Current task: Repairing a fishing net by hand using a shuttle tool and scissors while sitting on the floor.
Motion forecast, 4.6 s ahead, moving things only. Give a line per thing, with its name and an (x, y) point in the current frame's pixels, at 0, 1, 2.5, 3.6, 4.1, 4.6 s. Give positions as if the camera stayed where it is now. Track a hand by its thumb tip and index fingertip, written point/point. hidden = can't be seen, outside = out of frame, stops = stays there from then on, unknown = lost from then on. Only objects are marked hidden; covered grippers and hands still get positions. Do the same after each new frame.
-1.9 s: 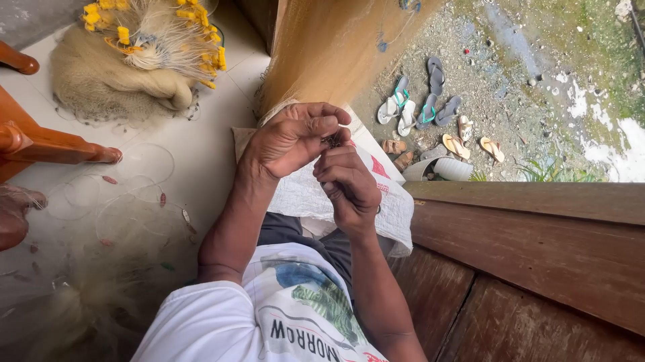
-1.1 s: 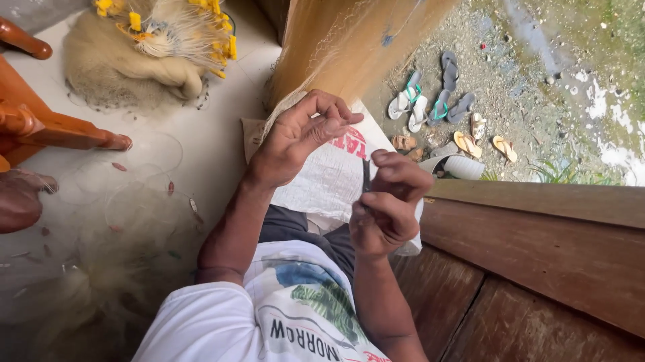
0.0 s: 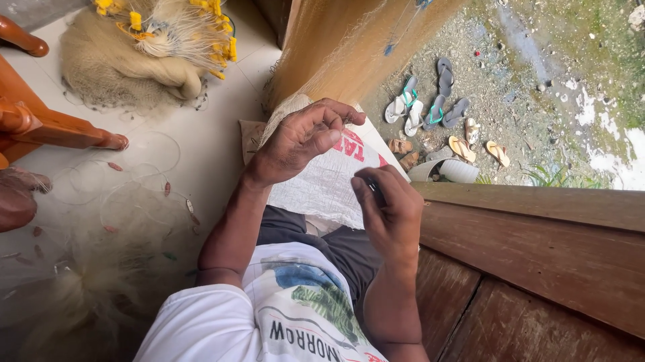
black netting shuttle: (375, 191) (387, 204) (355, 217) (401, 176) (379, 176) (359, 177)
tan fishing net with dark weights: (353, 42) (353, 46) (350, 47) (354, 44) (359, 28) (357, 27)
left hand: (339, 137)/(338, 141) (336, 138)/(336, 143) (335, 139)/(334, 144) (311, 90)/(311, 94) (302, 82)/(300, 82) (312, 90)/(305, 84)
right hand: (352, 181)/(353, 176) (367, 189)/(362, 191) (336, 207)/(329, 208) (389, 166)/(385, 168) (376, 151)/(372, 150) (338, 170)/(334, 171)

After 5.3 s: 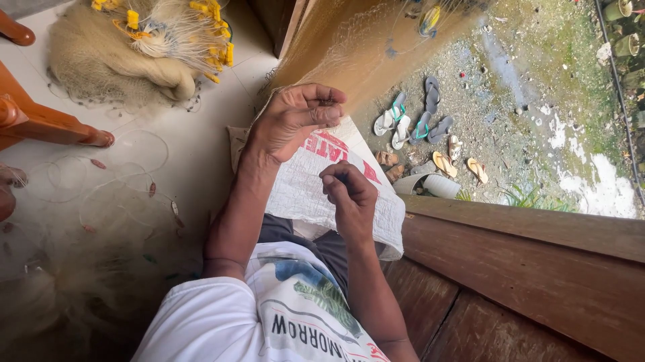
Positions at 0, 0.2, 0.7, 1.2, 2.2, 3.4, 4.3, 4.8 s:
black netting shuttle: (345, 183) (346, 188) (360, 212) (362, 197) (369, 200) (347, 89) (341, 117) (340, 111)
tan fishing net with dark weights: (365, 45) (361, 46) (363, 52) (366, 47) (366, 46) (374, 30) (358, 34) (359, 35)
left hand: (338, 114)/(341, 98) (332, 121)/(332, 110) (340, 136)/(338, 136) (322, 113)/(309, 109) (333, 123)/(336, 109) (326, 125)/(333, 96) (325, 109)/(323, 115) (329, 111)/(328, 112)
right hand: (327, 176)/(322, 176) (330, 182)/(324, 182) (339, 207)/(336, 207) (343, 190)/(337, 190) (351, 193)/(345, 193) (326, 98)/(308, 82) (338, 118)/(335, 101) (344, 118)/(351, 85)

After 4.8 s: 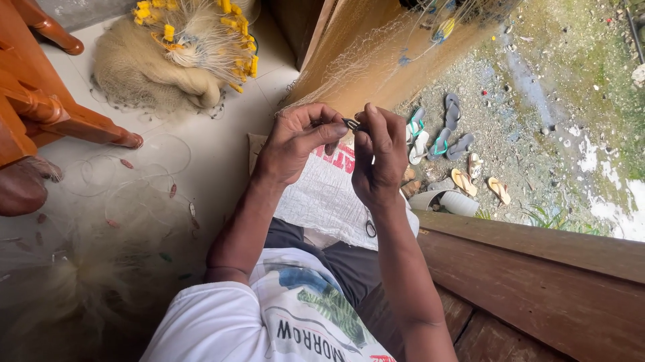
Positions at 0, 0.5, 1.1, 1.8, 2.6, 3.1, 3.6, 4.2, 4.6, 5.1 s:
black netting shuttle: (358, 127) (373, 128) (373, 153) (356, 133) (349, 124) (411, 206) (398, 175) (407, 187) (403, 191) (365, 217)
tan fishing net with dark weights: (379, 56) (380, 56) (382, 61) (374, 62) (372, 63) (373, 64) (374, 67) (381, 68) (392, 69) (384, 66)
left hand: (347, 127)/(346, 127) (345, 127)/(341, 128) (336, 121)/(336, 126) (334, 120)/(337, 127) (338, 121)/(342, 124) (342, 130)/(342, 134) (342, 137)/(341, 141) (345, 136)/(342, 139) (344, 137)/(343, 141) (343, 146)/(341, 150)
right hand: (361, 134)/(369, 103) (335, 128)/(336, 111) (361, 140)/(353, 126) (344, 126)/(343, 118) (341, 126)/(348, 103) (427, 219)/(426, 205) (368, 155)/(376, 142) (390, 174)/(387, 172) (388, 178)/(382, 176) (353, 204)/(346, 201)

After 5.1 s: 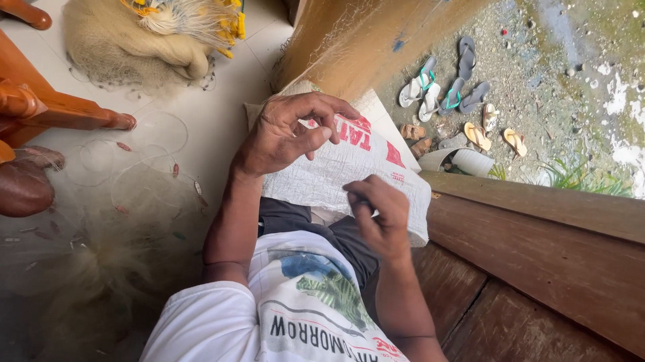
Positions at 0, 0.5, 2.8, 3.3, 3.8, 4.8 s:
black netting shuttle: (365, 204) (343, 221) hidden hidden (497, 236) outside
tan fishing net with dark weights: (363, 35) (386, 30) outside stops
left hand: (331, 132)/(330, 136) (338, 145)/(336, 152) unknown
right hand: (351, 191)/(343, 189) (334, 205)/(323, 204) (374, 175)/(371, 166) (389, 178)/(388, 162) (495, 257)/(491, 210) outside/(612, 274)

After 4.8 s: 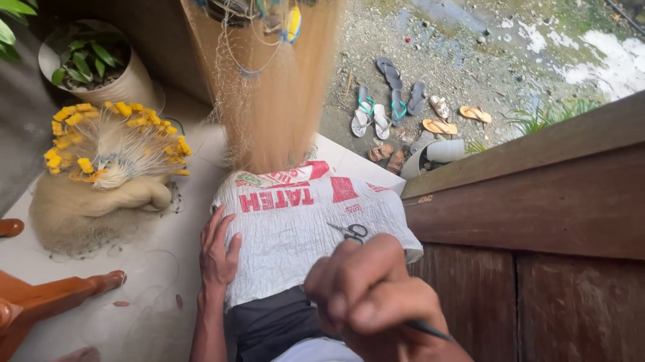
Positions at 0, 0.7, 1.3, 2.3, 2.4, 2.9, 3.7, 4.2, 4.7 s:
black netting shuttle: (415, 326) (366, 318) (366, 285) (333, 273) (341, 268) (335, 258) (325, 188) (321, 194) (327, 192)
tan fishing net with dark weights: (270, 65) (270, 65) (270, 65) (273, 79) (275, 78) (265, 107) (269, 118) (266, 124) (264, 130)
left hand: (239, 236)/(234, 217) (233, 244)/(231, 219) (246, 251)/(228, 228) (251, 140)/(266, 165) (234, 134)/(249, 164) (204, 171)/(223, 176) (253, 172)/(279, 157) (274, 177)/(285, 180) (277, 191)/(275, 187)
right hand: (416, 332)/(365, 319) (381, 325)/(349, 302) (380, 281)/(347, 274) (353, 258)/(317, 268) (363, 255)/(325, 263) (356, 251)/(325, 256) (294, 176)/(298, 175) (293, 177)/(298, 177) (298, 181)/(304, 178)

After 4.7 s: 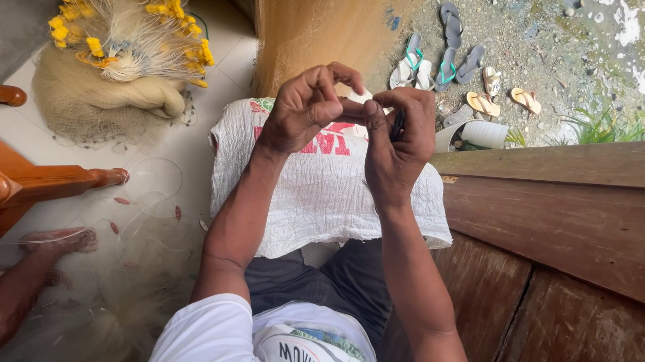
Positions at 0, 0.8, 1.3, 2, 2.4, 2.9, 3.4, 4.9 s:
black netting shuttle: (397, 125) (393, 121) (408, 157) (392, 166) (380, 116) (364, 102) stops
tan fishing net with dark weights: (328, 35) (357, 6) (337, 1) (365, 2) (346, 6) (335, 13) stops
left hand: (337, 110)/(333, 105) (332, 96)/(332, 97) (334, 87)/(337, 97) (331, 95)/(335, 105) (336, 105)/(338, 113) (341, 104)/(345, 111) (342, 106)/(343, 114) (331, 102)/(331, 112)
right hand: (368, 103)/(375, 101) (366, 96)/(370, 98) (426, 146)/(419, 117) (384, 172)/(393, 147) (389, 116)/(367, 113) (383, 100)/(366, 103) (382, 90)/(375, 103) (376, 91)/(368, 96)

